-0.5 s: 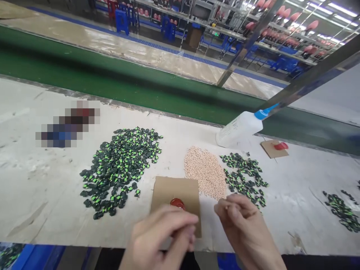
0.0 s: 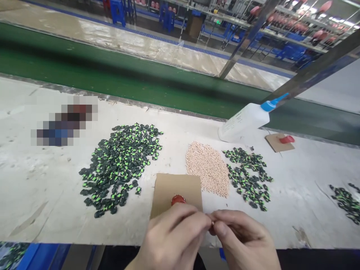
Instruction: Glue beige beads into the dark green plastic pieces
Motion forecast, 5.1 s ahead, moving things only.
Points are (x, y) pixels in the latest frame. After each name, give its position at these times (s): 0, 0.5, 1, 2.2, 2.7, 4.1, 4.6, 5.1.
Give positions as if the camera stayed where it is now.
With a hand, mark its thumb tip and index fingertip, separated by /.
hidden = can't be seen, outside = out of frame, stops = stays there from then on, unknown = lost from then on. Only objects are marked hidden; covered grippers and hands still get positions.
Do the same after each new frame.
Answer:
dark green plastic piece: hidden hidden hidden (162, 211) (162, 209) (197, 237) (199, 237) (217, 227)
small beige bead: (213, 223) (209, 222) (205, 222) (189, 213) (189, 212) hidden (199, 234) hidden
left hand: (184, 220)/(200, 224) (179, 221)/(198, 223) (182, 218)/(193, 228) (146, 214)/(157, 210) (147, 212)/(156, 207) (179, 232)/(185, 235) (187, 229)/(184, 240) (164, 221)/(164, 212)
right hand: (194, 224)/(200, 217) (189, 219)/(195, 215) (194, 219)/(193, 217) (182, 214)/(176, 219) (182, 216)/(178, 219) (183, 234)/(181, 245) (182, 241)/(193, 225) (201, 217)/(204, 221)

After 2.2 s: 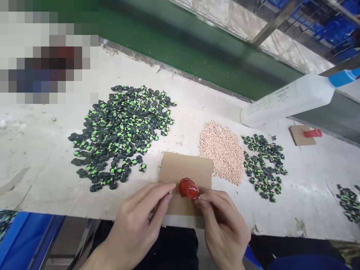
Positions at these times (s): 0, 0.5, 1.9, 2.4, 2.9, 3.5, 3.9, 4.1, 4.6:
dark green plastic piece: (170, 194) (170, 191) (215, 229) (225, 234) (233, 217) hidden hidden hidden hidden
small beige bead: (198, 197) (199, 197) hidden (225, 231) hidden hidden hidden hidden hidden
dark green plastic piece: hidden hidden hidden hidden hidden hidden hidden (146, 172) (169, 185)
left hand: (150, 194)/(165, 192) (151, 192)/(163, 189) (193, 220)/(201, 225) (216, 226)/(200, 231) (173, 205)/(173, 195) (118, 170)/(122, 161) (122, 168)/(130, 159) (133, 170)/(137, 165) (207, 203)/(235, 212)
right hand: (188, 197)/(183, 202) (189, 199)/(185, 203) (195, 221)/(196, 235) (195, 230)/(229, 225) (214, 204)/(218, 209) (227, 174)/(224, 166) (218, 162)/(205, 161) (221, 162)/(211, 161) (223, 199)/(232, 199)

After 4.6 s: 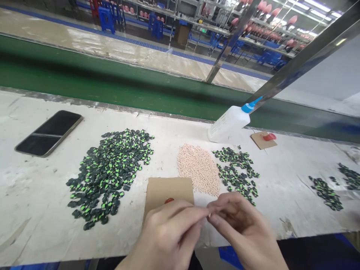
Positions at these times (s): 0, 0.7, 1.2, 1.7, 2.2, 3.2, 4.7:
dark green plastic piece: (151, 207) (185, 222) (168, 215) (155, 210) (155, 211) (185, 237) (201, 211)
small beige bead: (209, 215) (198, 227) (194, 232) (181, 214) (182, 213) (190, 235) hidden
left hand: (179, 215)/(197, 217) (172, 220)/(179, 237) (165, 231)/(174, 236) (141, 213)/(151, 212) (140, 215)/(150, 211) (174, 237)/(175, 232) (145, 205)/(149, 198)
right hand: (193, 209)/(199, 208) (184, 226)/(182, 234) (183, 229)/(181, 239) (174, 218)/(168, 220) (176, 217)/(169, 220) (179, 233)/(180, 240) (197, 203)/(197, 203)

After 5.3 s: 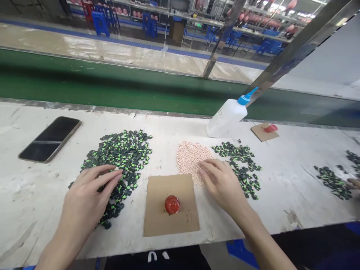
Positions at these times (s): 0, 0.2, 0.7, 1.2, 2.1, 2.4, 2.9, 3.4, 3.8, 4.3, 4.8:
dark green plastic piece: hidden hidden (145, 194) hidden hidden hidden hidden (180, 225) (180, 227) (185, 233) (214, 176)
small beige bead: hidden hidden (214, 181) (206, 194) (190, 219) (186, 210) (183, 209) (194, 224) (190, 228) hidden hidden
left hand: (104, 175)/(107, 176) (107, 179)/(109, 176) (133, 190)/(134, 192) (170, 214)/(187, 207) (155, 219)/(163, 228) (141, 214)/(148, 214) (143, 211)/(151, 211) (166, 224)/(169, 223) (166, 225)/(167, 223) (173, 227)/(171, 231) (120, 182)/(124, 171)
right hand: (189, 169)/(184, 166) (185, 167)/(179, 170) (199, 176)/(195, 177) (188, 209)/(187, 204) (178, 219)/(177, 227) (180, 214)/(173, 217) (178, 213)/(169, 216) (182, 221)/(181, 225) (178, 226)/(177, 233) (176, 233)/(177, 245) (206, 184)/(206, 181)

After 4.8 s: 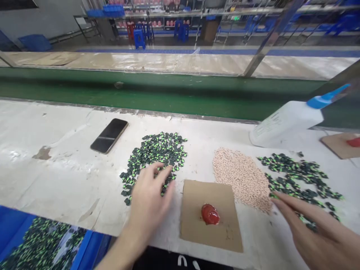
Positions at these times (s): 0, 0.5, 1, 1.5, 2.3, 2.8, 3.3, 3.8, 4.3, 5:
dark green plastic piece: hidden hidden hidden hidden hidden hidden (216, 238) (207, 227) (200, 218) (240, 252)
small beige bead: hidden hidden hidden hidden hidden (250, 236) (235, 244) (226, 224) (238, 228) (249, 252)
left hand: (157, 180)/(160, 170) (143, 168)/(145, 169) (149, 179)/(155, 175) (172, 194)/(183, 194) (227, 224)/(240, 232) (219, 226)/(230, 244) (207, 231)/(215, 242) (178, 210)/(191, 209) (184, 220)/(191, 210) (220, 246)/(230, 242)
right hand: (259, 203)/(259, 199) (235, 179)/(228, 173) (225, 173)/(215, 174) (239, 176)/(240, 175) (233, 223)/(233, 214) (226, 229)/(224, 228) (222, 235)/(222, 250) (215, 225)/(210, 228) (224, 226)/(221, 232) (227, 246)/(229, 250)

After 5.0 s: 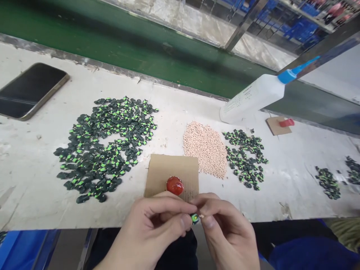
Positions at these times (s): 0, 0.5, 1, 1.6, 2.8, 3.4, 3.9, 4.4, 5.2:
dark green plastic piece: hidden hidden hidden hidden (140, 167) (164, 187) (184, 202) (161, 190) (159, 186)
small beige bead: hidden hidden hidden hidden hidden hidden (198, 207) (190, 199) (190, 194)
left hand: (178, 215)/(187, 211) (180, 222)/(175, 222) (152, 178)/(153, 165) (111, 135)/(109, 139) (133, 166)/(139, 162) (178, 198)/(193, 205) (185, 207)/(178, 216) (149, 192)/(161, 188) (144, 191)/(155, 181)
right hand: (184, 213)/(185, 218) (178, 218)/(177, 229) unknown

